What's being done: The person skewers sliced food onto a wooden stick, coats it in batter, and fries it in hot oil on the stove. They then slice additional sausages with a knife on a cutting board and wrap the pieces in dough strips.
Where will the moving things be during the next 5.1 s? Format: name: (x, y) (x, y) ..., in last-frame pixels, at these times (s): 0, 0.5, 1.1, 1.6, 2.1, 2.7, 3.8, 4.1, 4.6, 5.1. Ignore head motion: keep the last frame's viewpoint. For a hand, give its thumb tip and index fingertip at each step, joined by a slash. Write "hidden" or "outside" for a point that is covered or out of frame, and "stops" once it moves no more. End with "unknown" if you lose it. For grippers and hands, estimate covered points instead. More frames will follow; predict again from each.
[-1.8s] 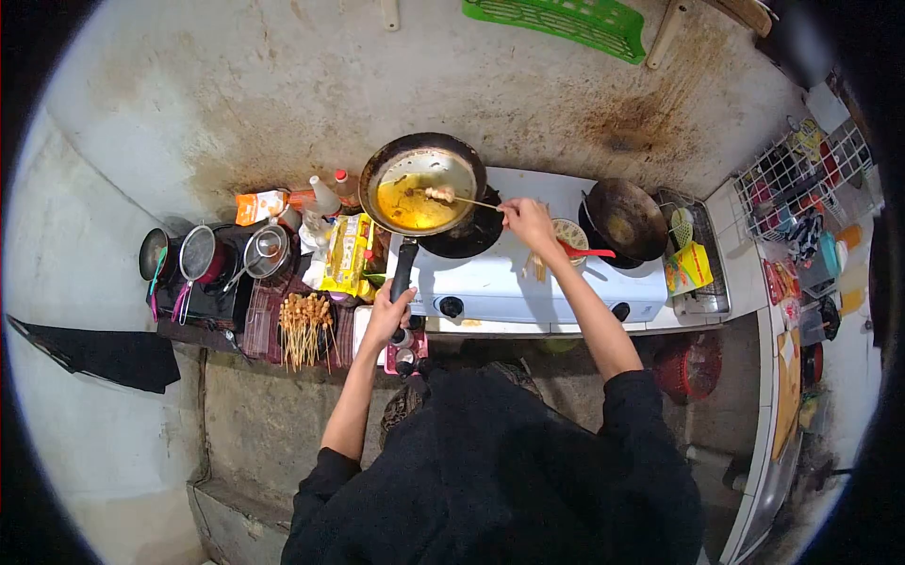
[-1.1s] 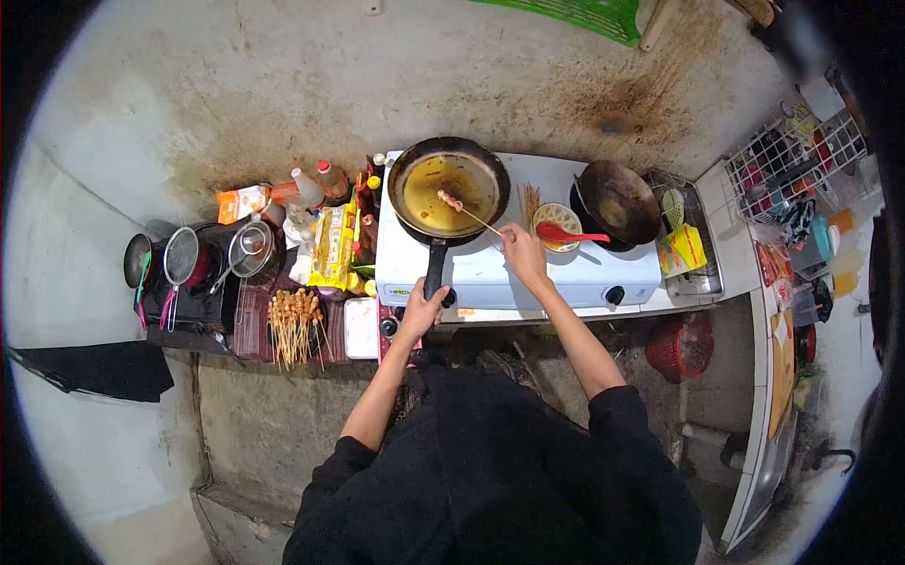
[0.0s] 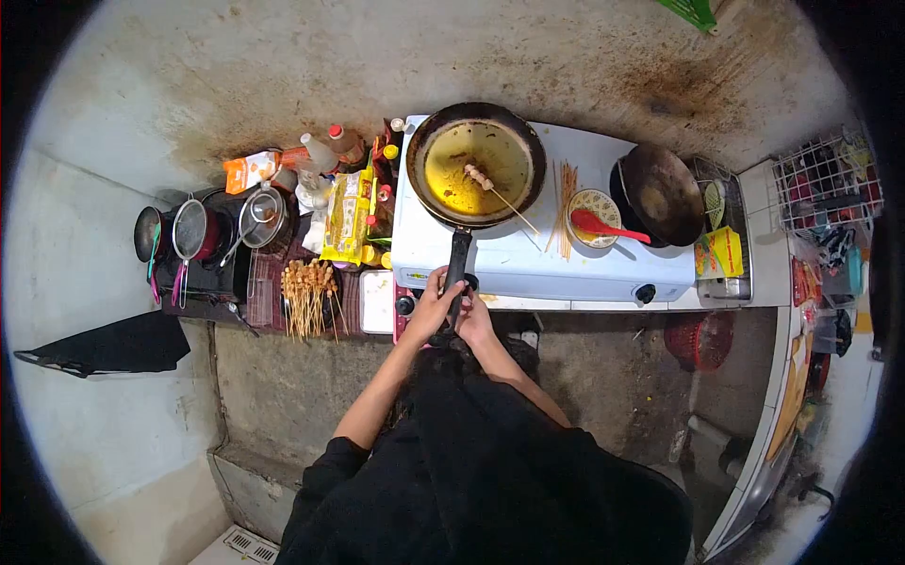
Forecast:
black-handled frying pan: (475, 167) (474, 163) (434, 149) (361, 166) (359, 174) (368, 171) (383, 171) (384, 173) (427, 166) (467, 167)
wooden skewer with battered food: (496, 194) (496, 194) (465, 178) (392, 189) (389, 198) (398, 196) (412, 201) (414, 203) (455, 198) (494, 197)
left hand: (457, 281)/(450, 268) (464, 280)/(462, 272) (439, 278)/(434, 271) (388, 295)/(382, 293) (384, 305)/(378, 302) (390, 305)/(383, 299) (399, 307)/(393, 306) (401, 308)/(395, 305) (427, 298)/(418, 292) (453, 281)/(449, 272)

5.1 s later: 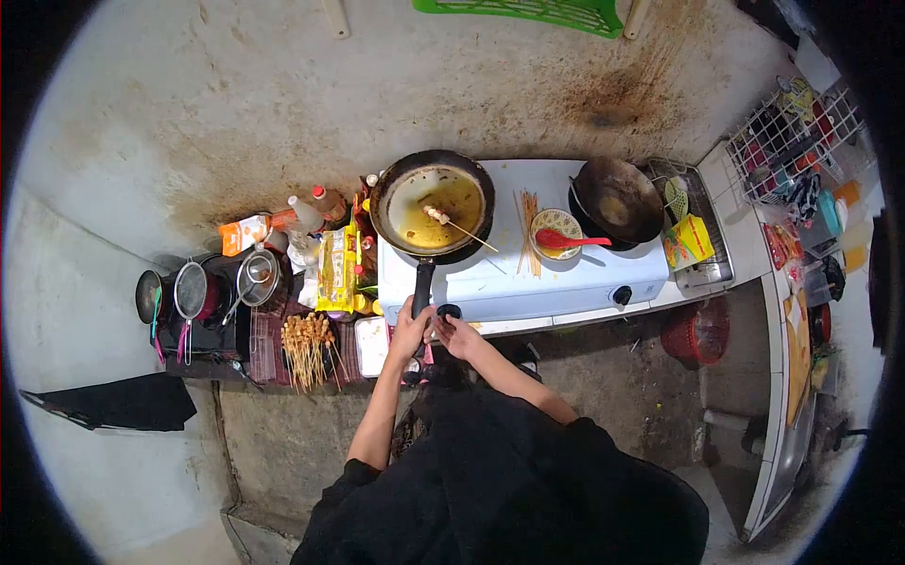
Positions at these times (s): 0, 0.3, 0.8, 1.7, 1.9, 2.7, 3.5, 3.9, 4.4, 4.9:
wooden skewer with battered food: (455, 226) (455, 226) (455, 226) (456, 230) (456, 233) (458, 240) (481, 209) (472, 236) (454, 243) (470, 233)
right hand: (445, 313)/(438, 316) (447, 313)/(439, 315) (447, 313)/(440, 317) (492, 249)/(490, 243) (497, 247)/(497, 241) (509, 251)/(506, 246) (522, 233)/(520, 227) (518, 250)/(516, 245) (504, 261)/(501, 255) (522, 246)/(519, 239)

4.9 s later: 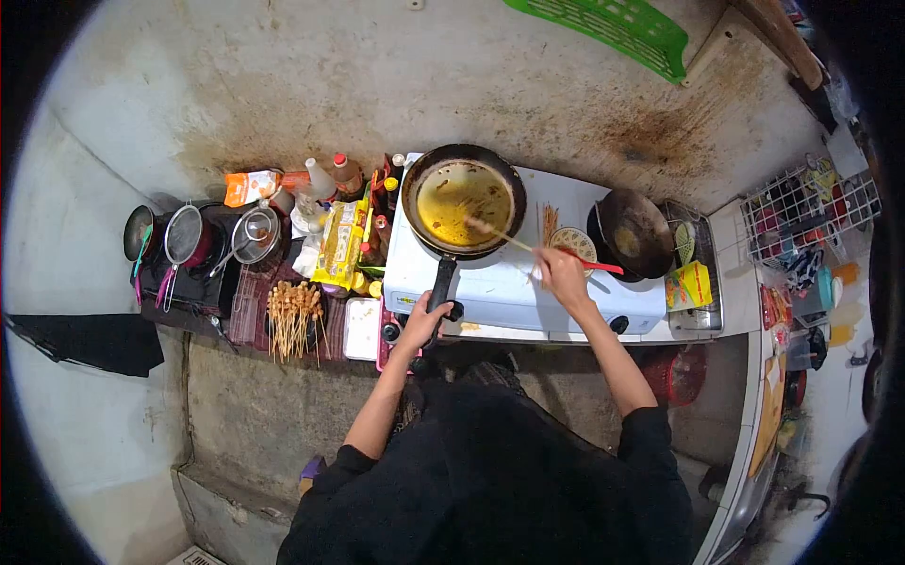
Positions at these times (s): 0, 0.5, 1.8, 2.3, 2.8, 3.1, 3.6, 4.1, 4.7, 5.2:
wooden skewer with battered food: (499, 234) (522, 207) (498, 220) (476, 231) (473, 232) (473, 233) (474, 236) (467, 233) (457, 239) (464, 242)
left hand: (452, 304)/(445, 299) (452, 305)/(444, 298) (451, 304)/(444, 297) (452, 304)/(445, 300) (454, 304)/(447, 301) (460, 304)/(452, 300) (459, 305)/(452, 302) (458, 307)/(451, 300) (447, 305)/(429, 286) (486, 315)/(475, 286)
right hand: (543, 258)/(541, 251) (554, 243)/(553, 237) (531, 248)/(531, 245) (511, 259)/(513, 257) (508, 266)/(510, 261) (513, 266)/(514, 260) (523, 271)/(525, 266) (505, 266)/(503, 264) (483, 289)/(478, 278) (484, 300)/(487, 281)

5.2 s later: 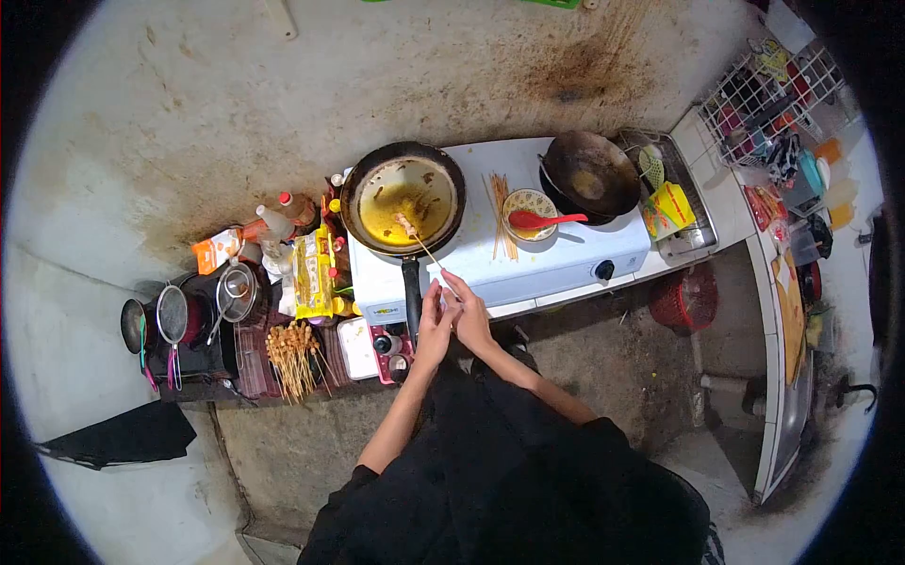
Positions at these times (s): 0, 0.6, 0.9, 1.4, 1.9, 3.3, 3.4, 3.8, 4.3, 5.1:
wooden skewer with battered food: (417, 239) (411, 230) (411, 230) (411, 230) (411, 230) (415, 237) (413, 235) (410, 233) (398, 240) (395, 237)
metal tongs with black handles: hidden hidden (635, 177) (635, 177) (645, 204) (483, 204) (470, 205) (455, 206) stops
left hand: (453, 305)/(435, 280) (453, 303)/(437, 276) (490, 305)/(487, 288) (621, 302)/(626, 292) (671, 275)/(674, 265) (432, 263)/(426, 274) (435, 260)/(427, 273) (418, 262)/(419, 269) (388, 277)/(396, 275) (392, 286)/(395, 279)
right hand: (447, 291)/(445, 271) (463, 295)/(464, 271) (553, 292)/(550, 282) (673, 271)/(673, 264) (659, 231)/(671, 208) (531, 244)/(529, 241) (512, 238)/(515, 241) (489, 228)/(508, 243) (478, 218)/(503, 234) (477, 219)/(497, 237)

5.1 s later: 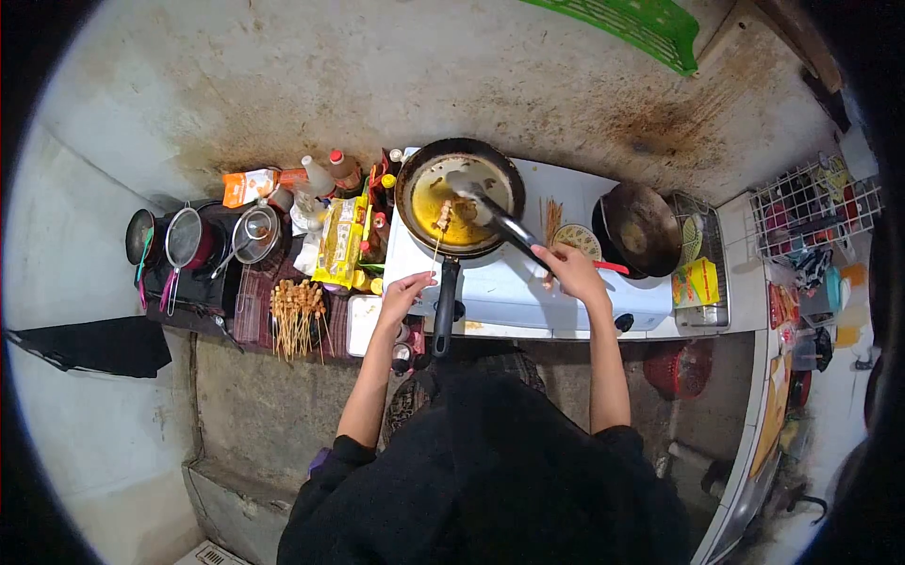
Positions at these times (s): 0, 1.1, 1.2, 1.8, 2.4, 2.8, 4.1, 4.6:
metal tongs with black handles: (503, 220) (508, 219) (511, 216) (522, 222) (517, 222) (515, 225) (506, 224) (486, 200)
left hand: (428, 281)/(433, 274) (424, 279)/(423, 273) (424, 279)/(423, 272) (424, 269)/(422, 264) (421, 268)/(423, 263) (421, 268)/(422, 264) (424, 271)/(413, 258) (426, 273)/(405, 258)
right hand: (538, 246)/(548, 267) (538, 242)/(549, 266) (541, 240)/(553, 264) (550, 241)/(559, 266) (551, 241)/(556, 267) (546, 245)/(556, 268) (544, 244)/(556, 269) (517, 216)/(542, 240)

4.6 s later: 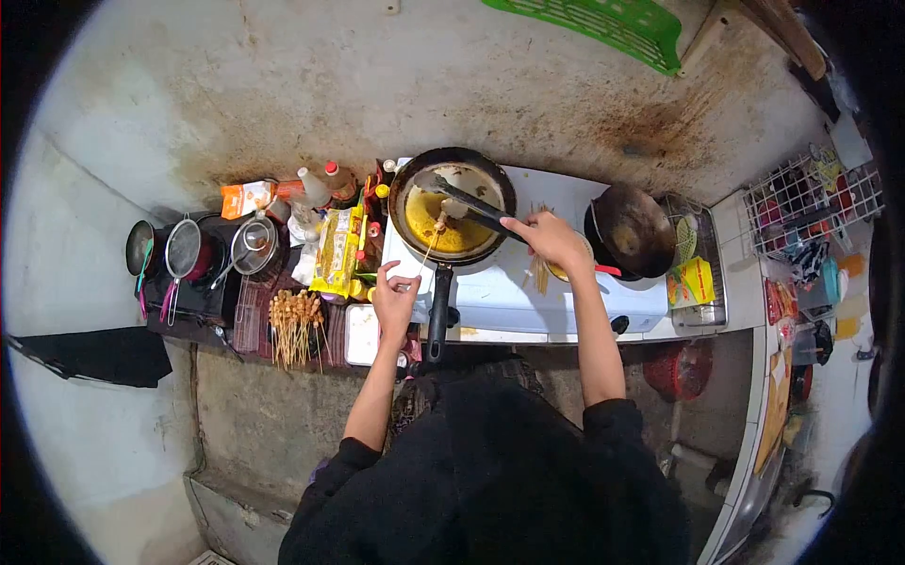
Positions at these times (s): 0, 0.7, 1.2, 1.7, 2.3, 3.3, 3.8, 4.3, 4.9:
metal tongs with black handles: (474, 206) (507, 216) (522, 250) (580, 257) (745, 323) (723, 309) (738, 321) stops
long steel knife: hidden hidden hidden hidden (768, 452) (768, 452) (772, 441) (775, 441) (767, 398)
left hand: (419, 280)/(399, 265) (412, 276)/(386, 263) (472, 316)/(461, 293) (571, 359)/(569, 338) (672, 410)/(679, 400) (749, 373)/(753, 369) (775, 385)/(785, 379) (777, 384)/(783, 382) (778, 382)/(785, 365)
right hand: (505, 221)/(531, 244) (533, 251)/(549, 250) (538, 287)/(554, 277) (588, 295)/(598, 282) (735, 340)/(743, 342) (706, 326)/(722, 320) (765, 467)/(776, 463) (776, 458)/(783, 454) (769, 431)/(777, 420)

